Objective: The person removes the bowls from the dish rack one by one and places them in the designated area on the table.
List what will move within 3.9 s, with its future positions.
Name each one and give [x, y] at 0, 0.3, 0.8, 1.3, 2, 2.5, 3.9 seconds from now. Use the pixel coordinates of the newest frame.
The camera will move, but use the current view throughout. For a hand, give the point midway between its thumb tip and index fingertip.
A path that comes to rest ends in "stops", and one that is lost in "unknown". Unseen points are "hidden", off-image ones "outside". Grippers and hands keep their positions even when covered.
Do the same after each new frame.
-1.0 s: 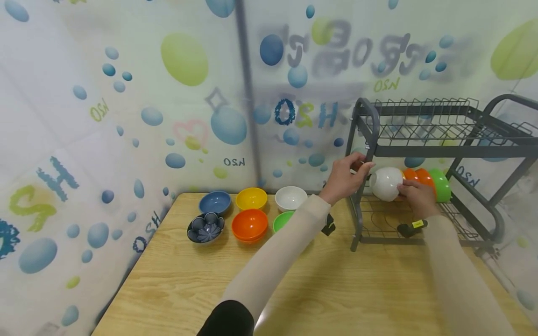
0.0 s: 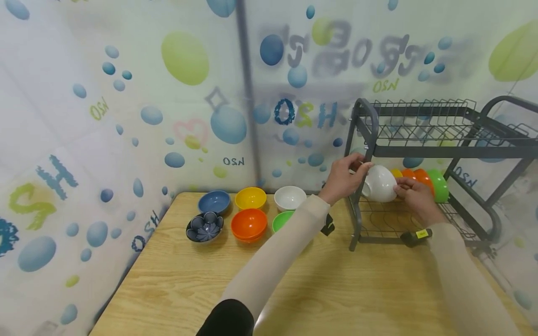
white bowl: [380, 184] [380, 184] [384, 188] [389, 195] [367, 203] [351, 211] [306, 194]
left hand: [367, 164] [367, 163] [367, 163] [361, 163] [351, 199] [333, 229] [298, 210]
right hand: [388, 183] [389, 185] [398, 190] [405, 198] [379, 211] [365, 220] [360, 177]

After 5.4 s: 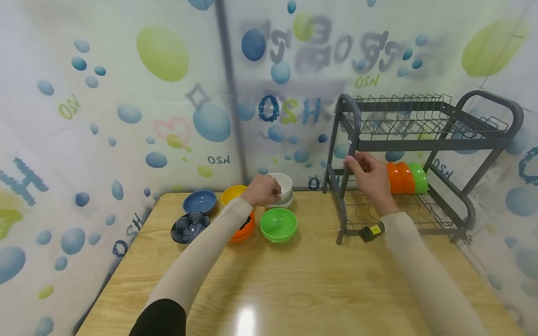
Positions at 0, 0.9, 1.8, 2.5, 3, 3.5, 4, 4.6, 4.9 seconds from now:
left hand: [276, 198] [277, 203] [285, 197] [313, 181] [334, 170] [349, 162] stops
right hand: [343, 159] [343, 159] [342, 159] [345, 158] [359, 164] [378, 167] [383, 173] [382, 181] [383, 180]

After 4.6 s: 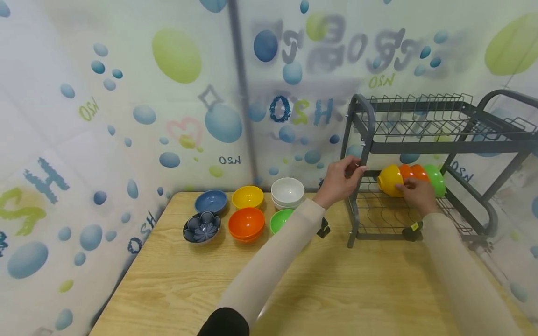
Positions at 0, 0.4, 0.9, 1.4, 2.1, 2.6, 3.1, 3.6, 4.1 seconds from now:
yellow bowl: [390, 180] [391, 180] [390, 180] [390, 181] [385, 184] [378, 190] [380, 192] [380, 197] [367, 204]
left hand: [361, 167] [362, 167] [361, 167] [360, 167] [361, 167] [360, 166] [361, 165] [355, 173] [357, 213]
right hand: [396, 183] [397, 183] [397, 181] [396, 183] [392, 189] [386, 196] [393, 200] [394, 207] [379, 219]

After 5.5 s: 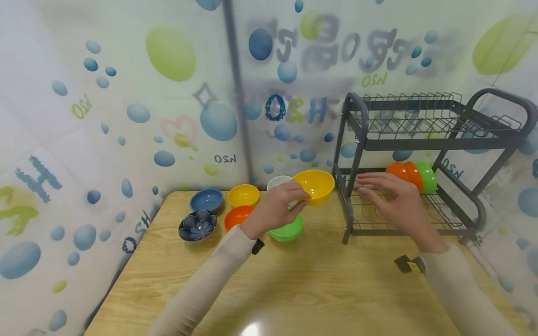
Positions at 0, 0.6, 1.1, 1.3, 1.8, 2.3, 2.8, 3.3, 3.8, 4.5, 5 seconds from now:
yellow bowl: [314, 187] [271, 173] [250, 173] [247, 175] [244, 183] [246, 191] [246, 193] [246, 193] [247, 193] [243, 193] [243, 193]
left hand: [305, 203] [266, 187] [245, 183] [241, 186] [237, 195] [235, 204] [235, 206] [237, 202] [248, 194] [287, 177] [317, 168]
right hand: [355, 187] [357, 158] [353, 154] [352, 154] [351, 154] [351, 155] [351, 155] [351, 155] [351, 155] [352, 155] [355, 163]

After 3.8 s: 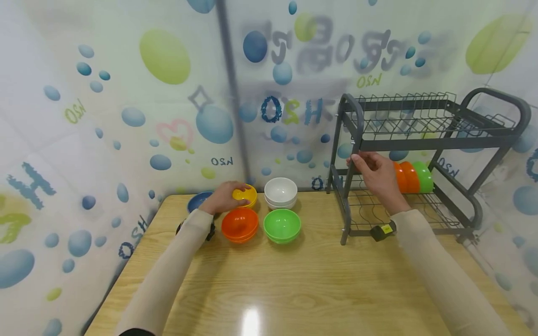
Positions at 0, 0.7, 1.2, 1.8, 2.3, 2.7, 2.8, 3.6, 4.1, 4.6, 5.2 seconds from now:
orange bowl: [401, 178] [401, 178] [401, 178] [401, 178] [401, 178] [393, 177] [394, 177] [393, 177] [391, 176] [377, 177] [368, 180]
left hand: [245, 196] [284, 179] [314, 169] [351, 159] [354, 163] stops
right hand: [348, 156] [348, 156] [352, 163] [372, 168] [398, 168] [400, 175] [400, 176] [403, 177] [400, 178] [390, 179] [386, 184]

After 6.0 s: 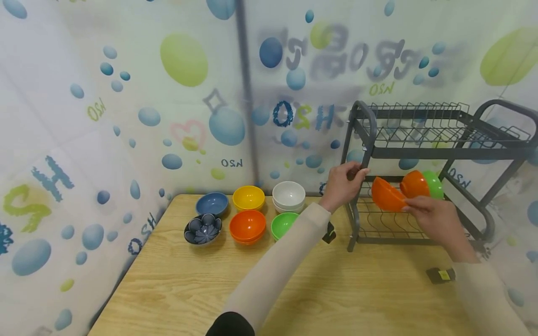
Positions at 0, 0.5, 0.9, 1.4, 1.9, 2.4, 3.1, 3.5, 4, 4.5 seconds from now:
orange bowl: [388, 195] [389, 202] [381, 203] [360, 209] [346, 218] [334, 223] [292, 209] [269, 204] [248, 211] [248, 222]
left hand: [364, 171] [362, 170] [350, 178] [344, 211] [332, 237] [322, 240] [289, 225] [267, 221] [247, 227] [245, 237]
right hand: [399, 205] [402, 213] [394, 218] [374, 223] [358, 233] [343, 234] [360, 186] [359, 163] stops

